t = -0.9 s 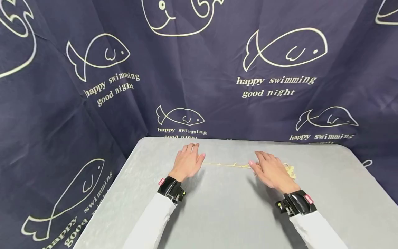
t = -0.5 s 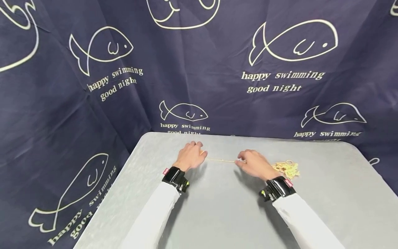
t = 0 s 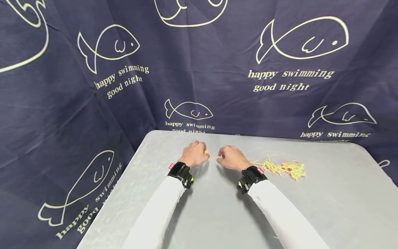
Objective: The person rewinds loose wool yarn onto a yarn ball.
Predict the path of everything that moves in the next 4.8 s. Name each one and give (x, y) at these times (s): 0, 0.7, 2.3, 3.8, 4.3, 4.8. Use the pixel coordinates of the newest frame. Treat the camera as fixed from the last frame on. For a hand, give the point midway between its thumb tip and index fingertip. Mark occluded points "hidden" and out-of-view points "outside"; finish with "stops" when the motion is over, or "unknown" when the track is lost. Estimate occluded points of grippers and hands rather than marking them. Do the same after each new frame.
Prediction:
small yellow yarn ball: (206, 152) (204, 150) (203, 126) (228, 113) (218, 115) (217, 115)
loose tangled yellow yarn: (286, 169) (283, 166) (299, 174) (285, 163) (290, 158) (284, 155)
left hand: (204, 155) (203, 153) (201, 127) (226, 114) (216, 115) (216, 116)
right hand: (217, 159) (210, 161) (318, 182) (258, 132) (274, 134) (269, 133)

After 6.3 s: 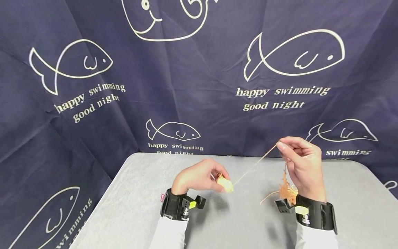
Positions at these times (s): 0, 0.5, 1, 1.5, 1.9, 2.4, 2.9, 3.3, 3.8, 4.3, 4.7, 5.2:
small yellow yarn ball: (226, 184) (246, 186) (217, 134) (210, 139) (226, 171) (240, 175) (209, 132) (208, 134) (222, 165) (238, 184) (220, 139) (202, 132)
loose tangled yellow yarn: (287, 190) (281, 190) (277, 195) (275, 199) (277, 194) (277, 189) (275, 195) (276, 200) (278, 191) (274, 190) (272, 194) (273, 198)
left hand: (225, 188) (240, 187) (214, 137) (210, 140) (225, 173) (235, 175) (205, 133) (205, 135) (222, 167) (234, 183) (216, 141) (199, 134)
right hand: (279, 144) (264, 144) (243, 167) (241, 173) (257, 154) (257, 147) (241, 169) (242, 175) (258, 154) (257, 146) (243, 160) (238, 175)

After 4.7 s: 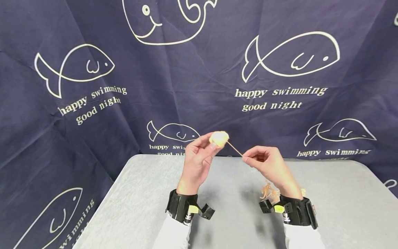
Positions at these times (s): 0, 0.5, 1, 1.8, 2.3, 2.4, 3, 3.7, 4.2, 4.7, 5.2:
small yellow yarn ball: (219, 139) (201, 132) (213, 151) (236, 176) (213, 135) (211, 134) (216, 148) (238, 182) (224, 145) (221, 149) (230, 177)
left hand: (215, 141) (199, 134) (213, 152) (231, 176) (208, 137) (208, 136) (216, 150) (234, 182) (219, 147) (220, 150) (230, 179)
right hand: (243, 160) (237, 174) (253, 157) (256, 147) (239, 164) (237, 167) (245, 160) (259, 144) (241, 165) (240, 164) (256, 148)

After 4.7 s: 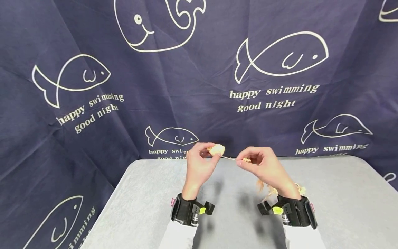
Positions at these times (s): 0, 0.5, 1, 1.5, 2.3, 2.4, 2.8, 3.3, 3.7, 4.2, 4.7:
small yellow yarn ball: (217, 150) (227, 178) (237, 179) (218, 144) (226, 168) (229, 174) (240, 176) (218, 143) (222, 155) (238, 185) (226, 149)
left hand: (216, 151) (227, 180) (232, 179) (213, 146) (226, 170) (230, 176) (235, 176) (215, 145) (222, 157) (235, 184) (221, 150)
right hand: (236, 164) (251, 148) (250, 147) (237, 165) (243, 154) (245, 152) (244, 153) (233, 167) (237, 161) (248, 152) (235, 165)

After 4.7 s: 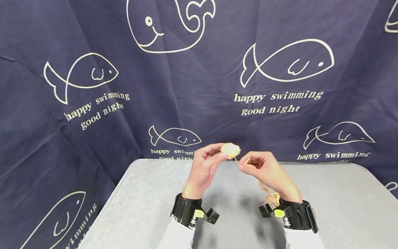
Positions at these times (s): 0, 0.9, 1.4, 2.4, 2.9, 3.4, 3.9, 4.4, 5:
small yellow yarn ball: (230, 151) (225, 169) (240, 193) (220, 149) (231, 177) (242, 191) (217, 146) (201, 140) (185, 138)
loose tangled yellow yarn: (271, 197) (275, 194) (276, 195) (272, 197) (274, 192) (277, 193) (278, 196) (281, 198) (288, 199)
left hand: (225, 152) (226, 173) (237, 193) (218, 151) (232, 182) (237, 191) (210, 148) (194, 143) (180, 140)
right hand: (239, 167) (253, 155) (262, 147) (237, 170) (255, 152) (264, 145) (255, 162) (277, 167) (299, 173)

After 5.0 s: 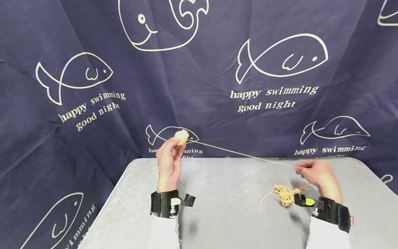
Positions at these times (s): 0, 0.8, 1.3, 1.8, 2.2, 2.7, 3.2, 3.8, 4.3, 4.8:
small yellow yarn ball: (182, 136) (215, 145) (216, 144) (213, 141) (210, 139) (221, 149) (238, 173) (242, 172) (237, 161) (230, 148)
loose tangled yellow yarn: (285, 195) (264, 194) (257, 197) (258, 197) (262, 196) (269, 194) (275, 191) (273, 191) (272, 192) (269, 193)
left hand: (176, 139) (207, 145) (209, 142) (207, 140) (206, 140) (220, 149) (237, 174) (239, 173) (233, 164) (225, 150)
right hand: (296, 169) (237, 159) (227, 162) (229, 162) (229, 167) (237, 161) (253, 148) (250, 149) (245, 151) (236, 158)

